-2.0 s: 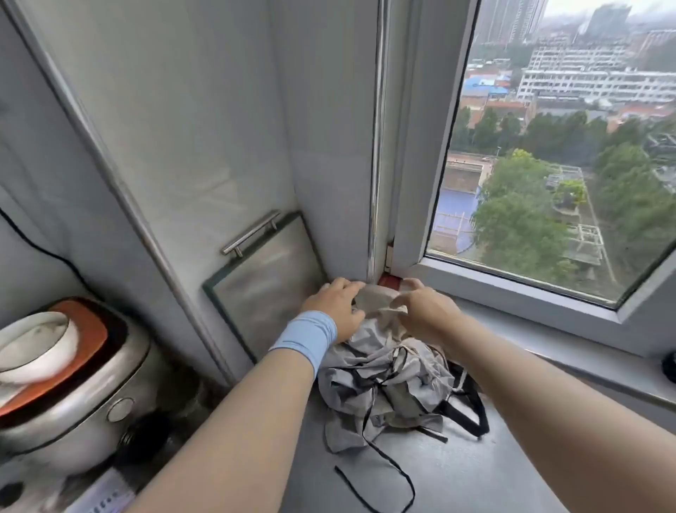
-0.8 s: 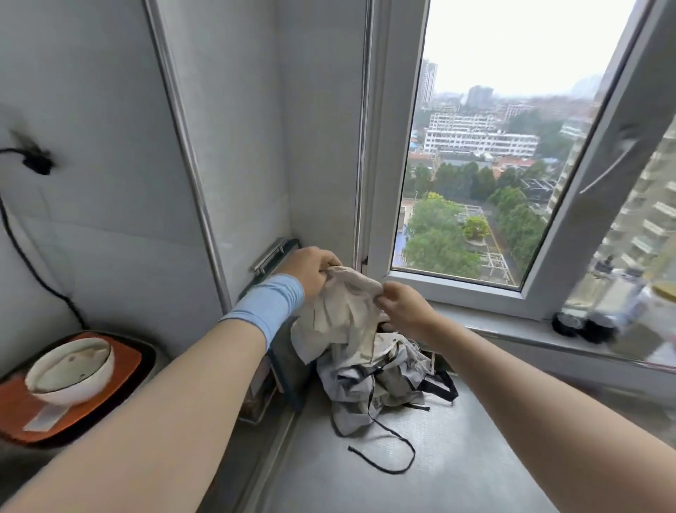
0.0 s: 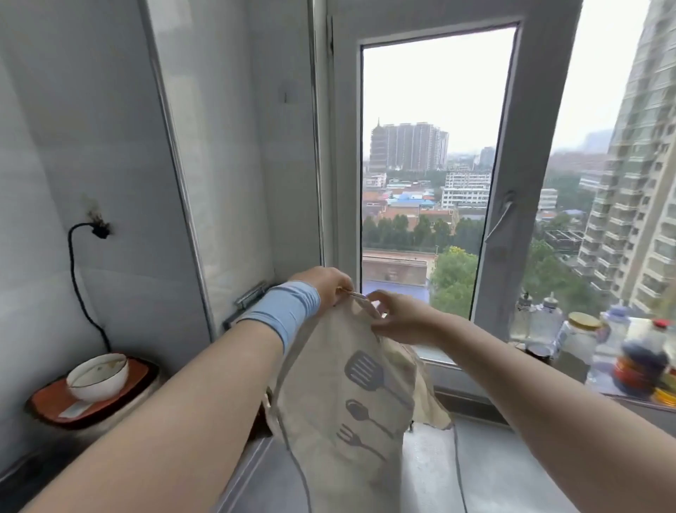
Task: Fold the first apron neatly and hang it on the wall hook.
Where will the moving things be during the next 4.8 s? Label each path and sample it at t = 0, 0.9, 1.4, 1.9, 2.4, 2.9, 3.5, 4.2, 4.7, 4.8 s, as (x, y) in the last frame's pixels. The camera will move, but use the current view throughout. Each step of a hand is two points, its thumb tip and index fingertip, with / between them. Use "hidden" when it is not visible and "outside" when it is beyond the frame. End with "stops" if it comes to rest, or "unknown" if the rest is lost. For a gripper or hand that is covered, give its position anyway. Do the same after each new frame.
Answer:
beige apron with utensil print: (349, 413) (316, 402) (292, 420) (308, 481) outside outside (460, 484) outside (455, 511) (455, 511)
left hand: (341, 290)/(352, 292) (334, 261)/(326, 244) (252, 253)/(273, 261) (269, 330)/(298, 328) (275, 386)/(294, 381) (362, 377)/(367, 382) (423, 362)/(424, 362) (427, 508)/(422, 474) (420, 450)/(431, 433) (426, 458)/(438, 442)
right hand: (373, 327)/(365, 313) (381, 245)/(372, 257) (368, 257)/(372, 256) (369, 343)/(362, 350) (393, 413)/(397, 420) (475, 407)/(478, 407) (494, 376)/(501, 385) (455, 495)/(464, 461) (475, 464)/(458, 445) (467, 461)/(461, 462)

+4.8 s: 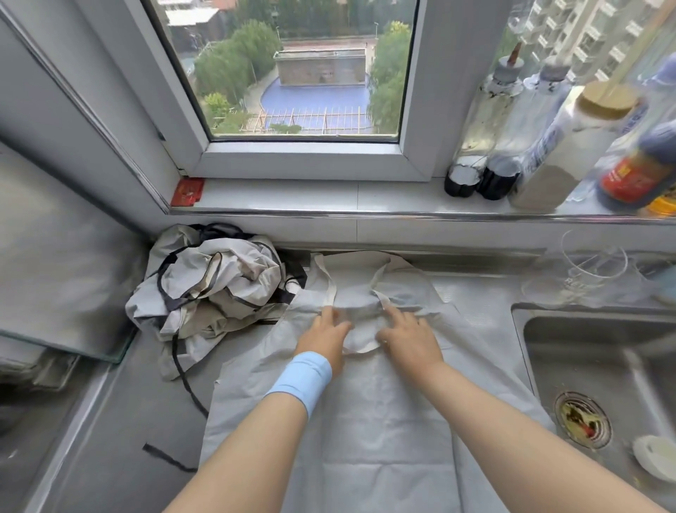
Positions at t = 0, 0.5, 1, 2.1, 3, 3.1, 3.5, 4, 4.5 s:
beige apron with utensil print: (370, 407) (370, 420) (378, 438) (359, 430) (349, 429) (354, 430) (360, 430) (364, 426) (366, 430)
left hand: (334, 354)/(351, 325) (343, 326)/(338, 337) (351, 456)/(356, 466) (281, 325)/(289, 306) (316, 340)/(337, 319) (315, 368)/(350, 334) (350, 345)/(352, 340) (356, 335)/(358, 336) (355, 362)/(360, 331)
right hand: (389, 340)/(382, 339) (389, 308)/(385, 312) unknown

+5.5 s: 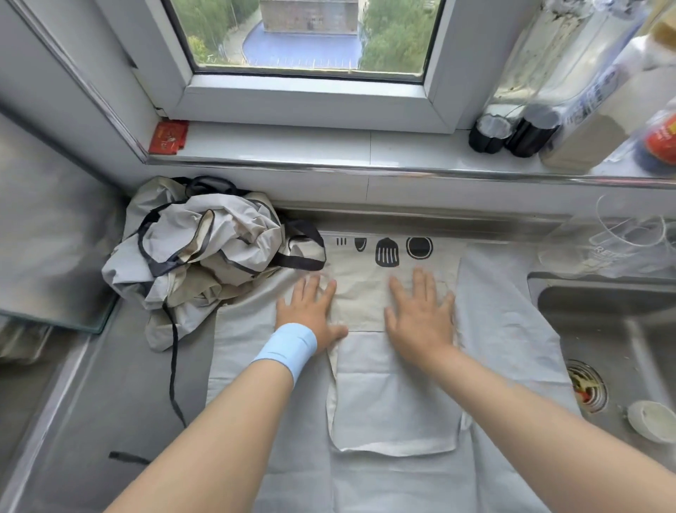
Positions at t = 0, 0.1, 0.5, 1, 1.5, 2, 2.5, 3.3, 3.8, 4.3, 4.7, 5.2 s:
beige apron with utensil print: (386, 386) (386, 380) (395, 387) (403, 391) (373, 455) outside (429, 469) (422, 421) (419, 386) (409, 374) (397, 375) (406, 377)
left hand: (345, 325)/(332, 276) (343, 313)/(327, 266) (304, 352)/(298, 324) (252, 449)/(210, 430) (191, 503)/(179, 476) outside/(275, 452) (363, 465)/(375, 442) (359, 394)/(353, 391) (330, 257)/(354, 255) (350, 324)/(345, 263) (327, 301)/(320, 273) (403, 272)/(394, 256)
right hand: (388, 306)/(394, 275) (374, 317)/(380, 284) (351, 336)/(352, 299) (323, 462)/(332, 410) outside/(301, 473) (269, 485)/(277, 480) (455, 462)/(460, 423) (395, 312)/(392, 313) (450, 253)/(456, 245) (388, 280)/(383, 273) (401, 280)/(400, 269) (400, 256)/(387, 247)

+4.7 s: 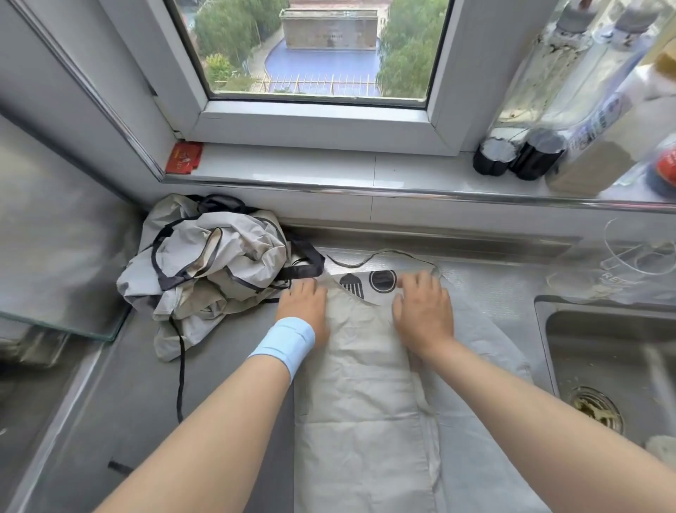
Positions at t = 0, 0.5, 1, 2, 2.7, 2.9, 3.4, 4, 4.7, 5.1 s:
beige apron with utensil print: (396, 397) (405, 399) (398, 388) (411, 433) (417, 446) (412, 445) (421, 452) (377, 507) (366, 429) (364, 445)
left hand: (329, 318)/(323, 290) (404, 293)/(396, 276) (340, 244)/(325, 228) (344, 447)/(342, 431) outside/(429, 487) outside/(487, 511) outside/(491, 509) (384, 506)/(375, 492) (362, 424)/(360, 396) (348, 375)/(345, 378)
right hand: (403, 300)/(402, 288) (402, 276)/(389, 266) (382, 305)/(382, 297) (405, 482)/(406, 452) outside/(484, 473) outside/(535, 485) outside outside (414, 392)/(421, 376) (336, 412)/(336, 421)

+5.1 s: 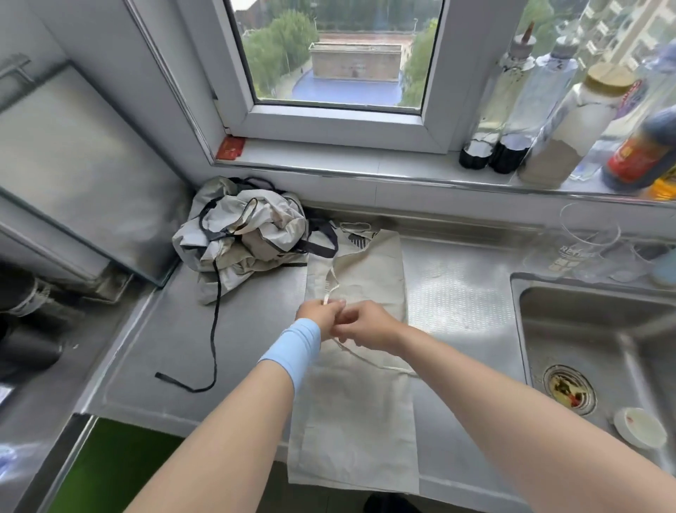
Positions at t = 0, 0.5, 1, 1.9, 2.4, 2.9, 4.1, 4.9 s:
beige apron with utensil print: (356, 360) (351, 361) (389, 371) (385, 346) (376, 344) (376, 363) (365, 379) (371, 347)
left hand: (347, 309)/(344, 312) (282, 323)/(289, 297) (358, 355)/(355, 347) (343, 283)/(348, 259) (343, 326)/(343, 306) (274, 361)/(285, 352) outside/(350, 442) (336, 329)/(356, 295)
right hand: (335, 332)/(335, 337) (363, 341)/(349, 321) (396, 360)/(395, 335) (381, 273)/(382, 245) (342, 315)/(344, 292) (349, 352)/(359, 331) (392, 467)/(388, 448) (428, 326)/(421, 312)

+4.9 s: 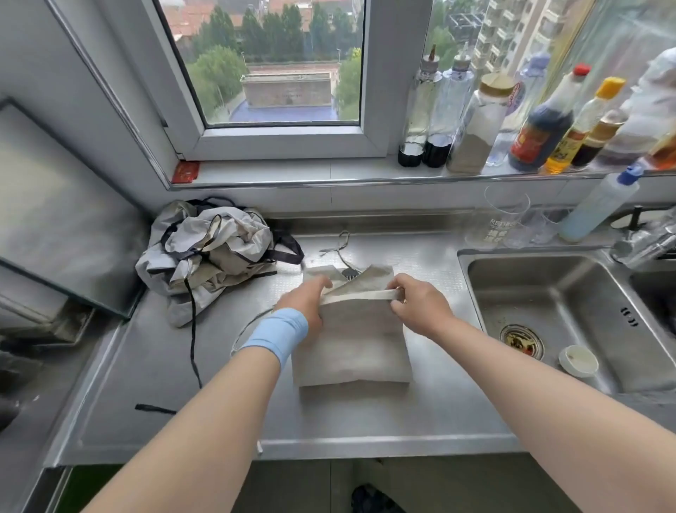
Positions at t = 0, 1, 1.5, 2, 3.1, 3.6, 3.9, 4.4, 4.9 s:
beige apron with utensil print: (352, 330) (354, 322) (349, 311) (349, 310) (354, 328) (351, 324) (344, 326) (346, 320) (341, 312)
left hand: (317, 319)/(330, 286) (352, 328)/(341, 280) (350, 341)/(348, 316) (335, 384)/(335, 323) (325, 309)/(321, 292) (346, 323)/(347, 300) (320, 333)/(319, 316) (339, 356)/(327, 333) (317, 309)/(313, 308)
right hand: (397, 301)/(390, 291) (368, 298)/(359, 280) (361, 321)/(356, 298) (373, 354)/(377, 354) (381, 306)/(386, 304) (362, 324)/(360, 298) (363, 323)/(360, 294) (366, 336)/(371, 329) (361, 295)/(372, 295)

